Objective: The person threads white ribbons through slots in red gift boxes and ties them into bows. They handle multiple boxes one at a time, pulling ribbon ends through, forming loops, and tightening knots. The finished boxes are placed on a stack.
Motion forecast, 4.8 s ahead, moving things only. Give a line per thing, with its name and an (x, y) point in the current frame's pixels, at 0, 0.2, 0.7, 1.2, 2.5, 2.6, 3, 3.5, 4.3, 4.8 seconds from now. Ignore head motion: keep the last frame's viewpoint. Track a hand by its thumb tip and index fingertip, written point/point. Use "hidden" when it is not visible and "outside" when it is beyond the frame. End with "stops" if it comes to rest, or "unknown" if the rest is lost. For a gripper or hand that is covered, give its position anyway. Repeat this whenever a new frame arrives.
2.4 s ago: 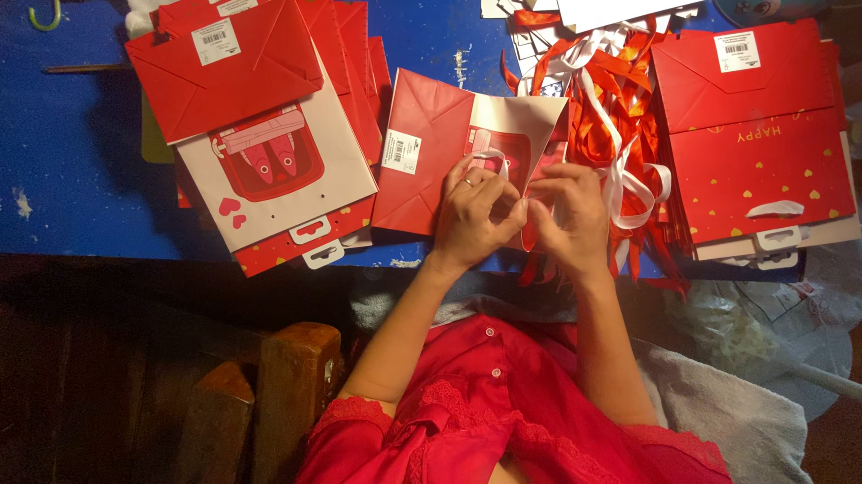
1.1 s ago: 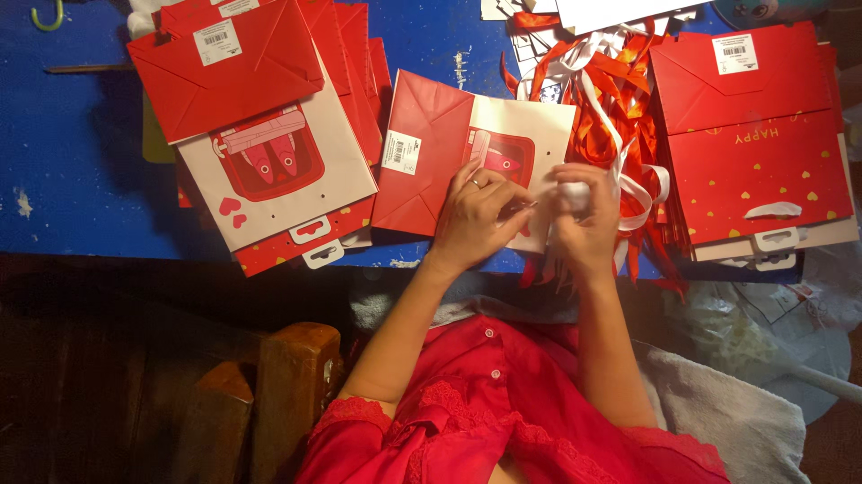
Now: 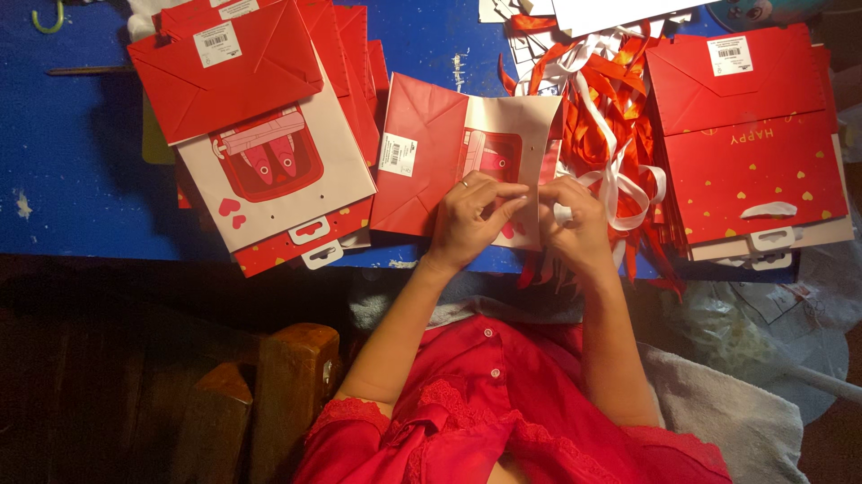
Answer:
red and cream gift bag: (466, 163) (466, 163) (466, 163) (463, 166) (457, 164) (456, 165) (450, 167) (446, 185) (482, 183) (471, 182)
white satin ribbon: (562, 210) (562, 214) (566, 218) (563, 223) (555, 225) (569, 228) (581, 223) hidden hidden hidden
left hand: (523, 203)/(521, 189) (524, 205)/(523, 194) (525, 207)/(524, 188) (525, 206)/(523, 197) (530, 212)/(518, 167) (520, 207)/(513, 165) (506, 207)/(501, 171) (490, 229)/(492, 198) (536, 200)/(541, 178) (533, 186)/(522, 185)
right hand: (538, 206)/(535, 194) (544, 204)/(541, 195) (540, 205)/(537, 195) (543, 210)/(540, 197) (544, 214)/(537, 190) (558, 210)/(552, 186) (635, 186)/(661, 159) (528, 215)/(523, 203) (567, 193)/(556, 178) (538, 199)/(535, 179)

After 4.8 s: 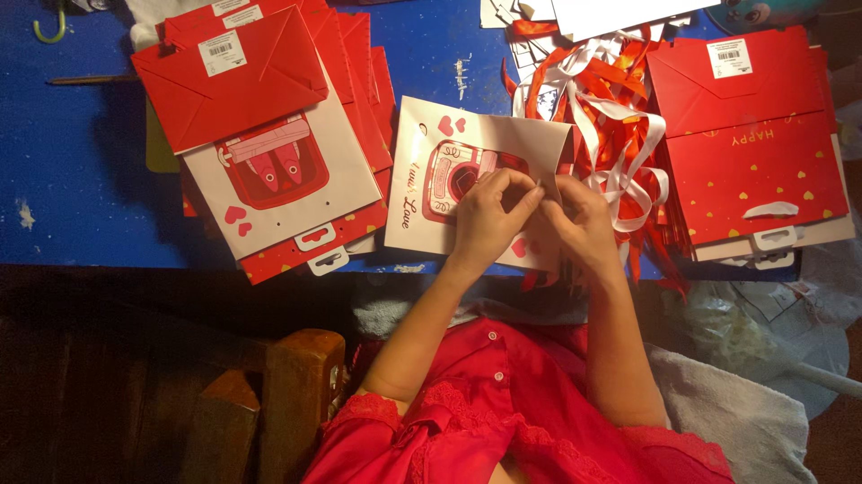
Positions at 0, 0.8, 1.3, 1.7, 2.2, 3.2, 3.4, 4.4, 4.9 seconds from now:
white satin ribbon: (550, 191) (568, 219) (554, 220) (548, 219) (566, 206) (524, 220) (528, 228) (521, 267) (520, 268)
left hand: (541, 189)/(529, 189) (545, 207)/(540, 199) (543, 188)/(533, 193) (551, 233)/(540, 234) (547, 189)/(533, 163) (494, 179)/(513, 166) (526, 182)/(522, 165) (538, 191)/(529, 185) (536, 190)/(533, 175)
right hand: (544, 202)/(541, 183) (554, 188)/(554, 168) (544, 200)/(541, 183) (552, 199)/(550, 178) (547, 201)/(544, 181) (549, 195)/(546, 176) (546, 196)/(544, 175) (550, 186)/(548, 178) (553, 189)/(549, 182)

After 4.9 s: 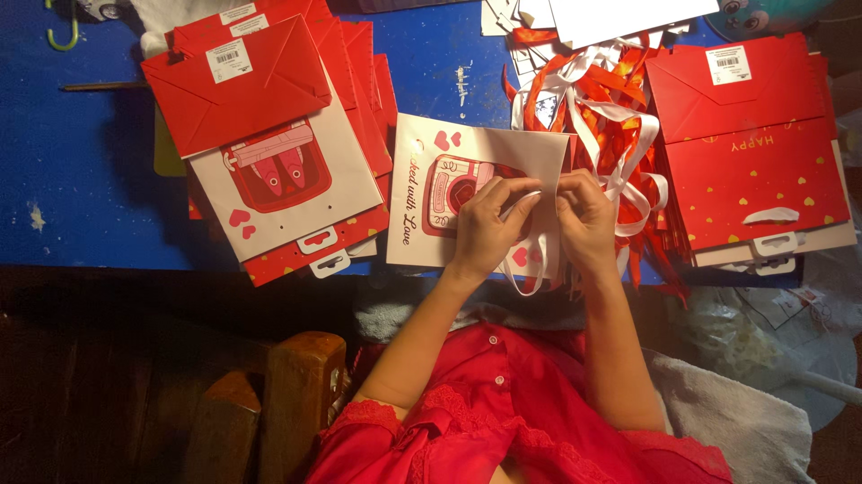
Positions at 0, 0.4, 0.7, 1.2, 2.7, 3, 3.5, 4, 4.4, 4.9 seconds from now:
white satin ribbon: (520, 276) (514, 271) (478, 238) (452, 202) (456, 179) (456, 179) (463, 183) stops
left hand: (537, 198)/(534, 183) (519, 189)/(518, 170) (475, 182)/(445, 162) (545, 237)/(529, 235) (532, 213)/(524, 208) (531, 212)/(522, 208) (538, 219)/(527, 212) (532, 214)/(525, 209) (537, 220)/(526, 212) (543, 230)/(520, 219)
right hand: (553, 197)/(550, 190) (567, 186)/(557, 182) (557, 195)/(551, 183) (575, 191)/(555, 184) (545, 214)/(545, 208) (545, 212)/(543, 206) (575, 187)/(575, 180) (554, 203)/(555, 195) (554, 199)/(553, 203) (548, 204)/(547, 209)

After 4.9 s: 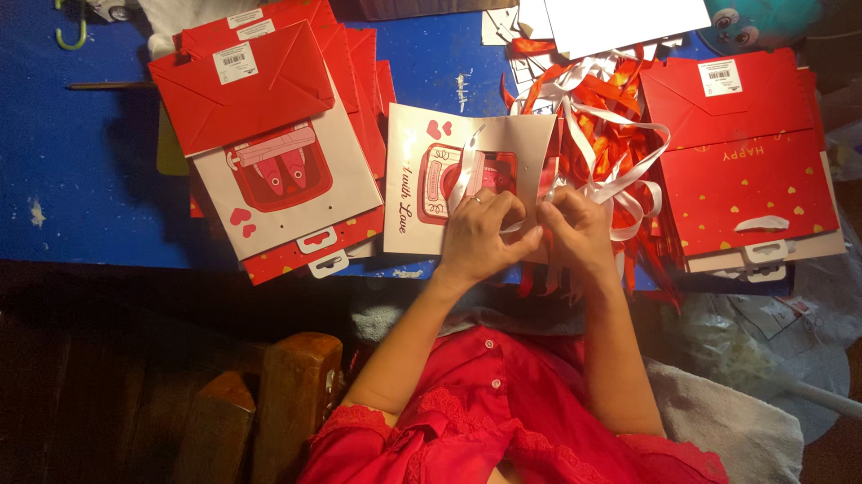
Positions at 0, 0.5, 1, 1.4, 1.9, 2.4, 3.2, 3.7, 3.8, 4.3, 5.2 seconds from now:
white satin ribbon: (463, 188) (504, 209) (538, 205) (554, 196) (573, 197) (571, 201) (593, 216) (581, 235) stops
left hand: (537, 230)/(514, 219) (523, 222)/(517, 214) (522, 220)/(516, 213) (522, 219)/(515, 212) (520, 219)/(515, 211) (519, 219)/(513, 211) (519, 216)/(515, 209) (524, 217)/(517, 209) (531, 221)/(521, 210) (527, 217)/(524, 204) (521, 217)/(524, 204)
right hand: (543, 206)/(541, 211) (574, 190)/(564, 197) (546, 202)/(546, 205) (539, 210)/(544, 195) (565, 196)/(569, 194) (530, 212)/(536, 207) (565, 196)/(567, 200) (535, 217)/(539, 208) (539, 214)/(541, 207) (551, 205)/(556, 197) (544, 215)/(545, 205)

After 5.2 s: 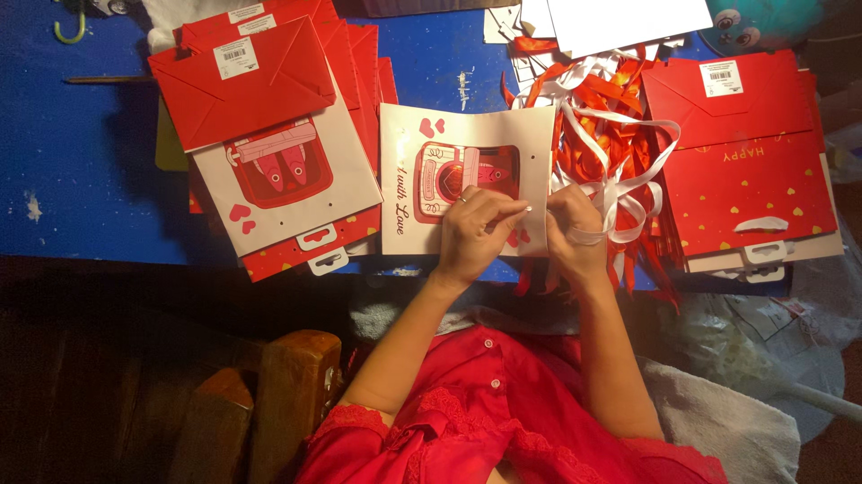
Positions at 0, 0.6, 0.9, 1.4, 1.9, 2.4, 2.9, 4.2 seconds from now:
red and cream gift bag: (466, 181) (467, 181) (466, 183) (467, 181) (470, 183) (464, 185) (454, 183) (484, 163)
white satin ribbon: (583, 237) (579, 219) (575, 215) (575, 215) (574, 211) (573, 220) (577, 230) hidden
left hand: (521, 215)/(523, 202) (523, 216)/(521, 205) (526, 219)/(525, 207) (528, 217)/(523, 210) (543, 233)/(530, 197) (512, 218)/(512, 178) (494, 215)/(488, 171) (538, 250)/(530, 241)
right hand: (544, 214)/(545, 205) (548, 217)/(542, 203) (549, 219)/(536, 205) (552, 220)/(538, 207) (562, 225)/(543, 206) (573, 202)/(558, 201) (588, 199)/(598, 200) (602, 189)/(600, 173)

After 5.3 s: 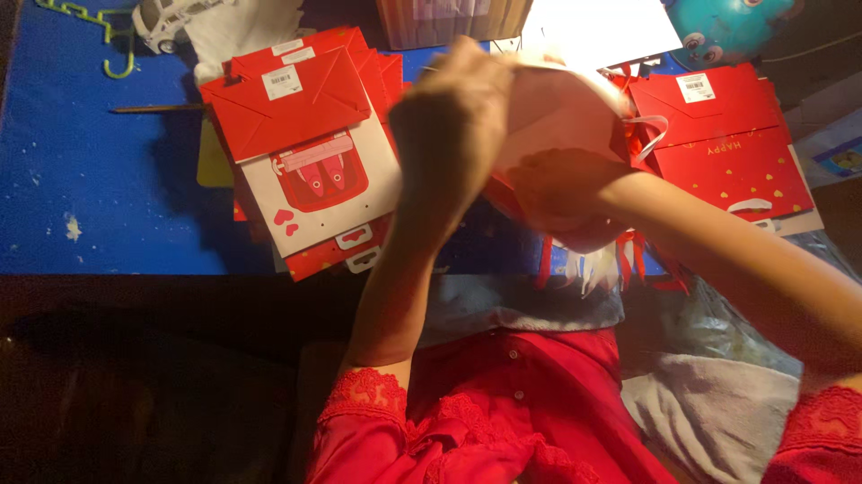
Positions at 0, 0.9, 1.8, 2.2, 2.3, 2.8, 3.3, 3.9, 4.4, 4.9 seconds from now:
red and cream gift bag: (552, 151) (562, 163) (580, 131) (548, 107) (529, 100) (561, 104) (564, 118) (581, 191) (547, 201) (496, 160)
white cardboard insert: hidden hidden hidden (572, 114) (569, 104) (714, 97) (631, 124) stops
left hand: (509, 72)/(512, 62) (526, 57)/(531, 56) (516, 164)/(541, 18) (492, 157)/outside (493, 153)/outside (517, 85)/(481, 29) (534, 209)/(448, 127) (486, 203)/(495, 196) (471, 209)/(483, 177) (431, 179)/(449, 158)
right hand: (531, 194)/(526, 184) (524, 202)/(515, 194) (518, 164)/(506, 153) (586, 173)/(559, 146) (615, 139)/(591, 118) (758, 97)/(750, 102) (663, 113)/(650, 114) (686, 109)/(614, 108) (618, 135)/(594, 129) (578, 172)/(566, 126)

